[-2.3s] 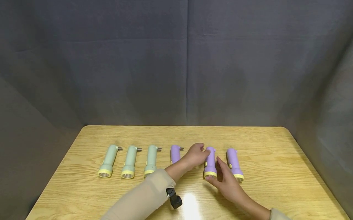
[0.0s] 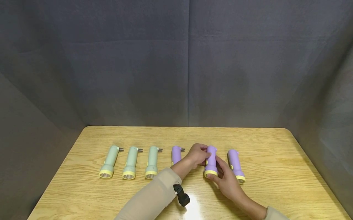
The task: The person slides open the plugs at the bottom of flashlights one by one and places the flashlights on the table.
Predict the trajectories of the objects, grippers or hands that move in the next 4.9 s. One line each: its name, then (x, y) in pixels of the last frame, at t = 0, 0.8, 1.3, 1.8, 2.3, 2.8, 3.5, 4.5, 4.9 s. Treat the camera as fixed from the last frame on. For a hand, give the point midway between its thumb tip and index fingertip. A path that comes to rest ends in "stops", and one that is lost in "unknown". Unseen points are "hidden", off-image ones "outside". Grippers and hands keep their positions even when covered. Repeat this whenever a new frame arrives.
purple flashlight with yellow rim: (211, 161) (211, 156) (210, 154) (208, 152) (207, 153) (207, 155) stops
left hand: (209, 148) (207, 143) (206, 140) (204, 137) (203, 138) (206, 142) stops
right hand: (210, 161) (208, 157) (209, 156) (207, 156) (211, 151) (212, 146) (211, 147) (211, 149) (210, 151)

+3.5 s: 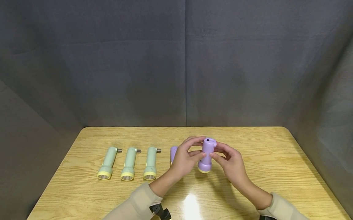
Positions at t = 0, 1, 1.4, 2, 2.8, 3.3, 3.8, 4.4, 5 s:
right hand: (210, 146) (210, 149) (208, 151) (207, 152) stops

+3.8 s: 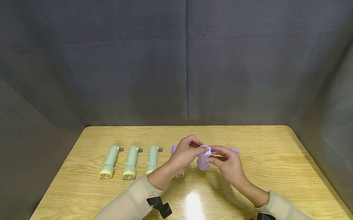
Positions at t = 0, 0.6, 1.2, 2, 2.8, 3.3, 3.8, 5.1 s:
left hand: (204, 146) (205, 145) (206, 143) (206, 142) (205, 143) (204, 140) (202, 136) (201, 138)
right hand: (206, 152) (206, 151) (207, 150) (209, 147) (209, 148) (211, 146) (208, 151) (207, 156)

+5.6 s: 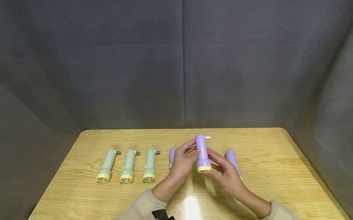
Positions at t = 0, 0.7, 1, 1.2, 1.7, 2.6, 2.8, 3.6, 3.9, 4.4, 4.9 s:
purple flashlight with yellow rim: (203, 154) (203, 161) stops
left hand: (198, 143) (198, 151) stops
right hand: (205, 157) (204, 163) (204, 164) (204, 165) (203, 164) (203, 164) (203, 163) (203, 162) (205, 162) (215, 161) (229, 160)

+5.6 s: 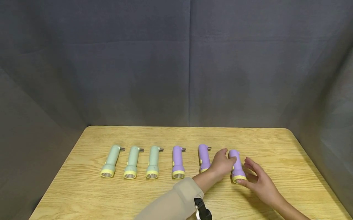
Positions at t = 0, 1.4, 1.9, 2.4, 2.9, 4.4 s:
purple flashlight with yellow rim: (237, 166) (237, 167) (237, 166) (237, 165) (238, 162) (210, 158)
left hand: (229, 151) (232, 157) (231, 157) (232, 155) (233, 151) (206, 148)
right hand: (239, 165) (235, 166) (234, 166) (234, 165) (235, 162) (208, 160)

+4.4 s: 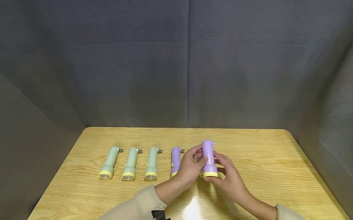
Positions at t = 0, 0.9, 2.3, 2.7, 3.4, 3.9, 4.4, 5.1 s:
purple flashlight with yellow rim: (209, 159) (202, 158) (203, 159) (204, 159) (203, 160) stops
right hand: (207, 161) (204, 159) (205, 152) (204, 153) (204, 157) (204, 158) stops

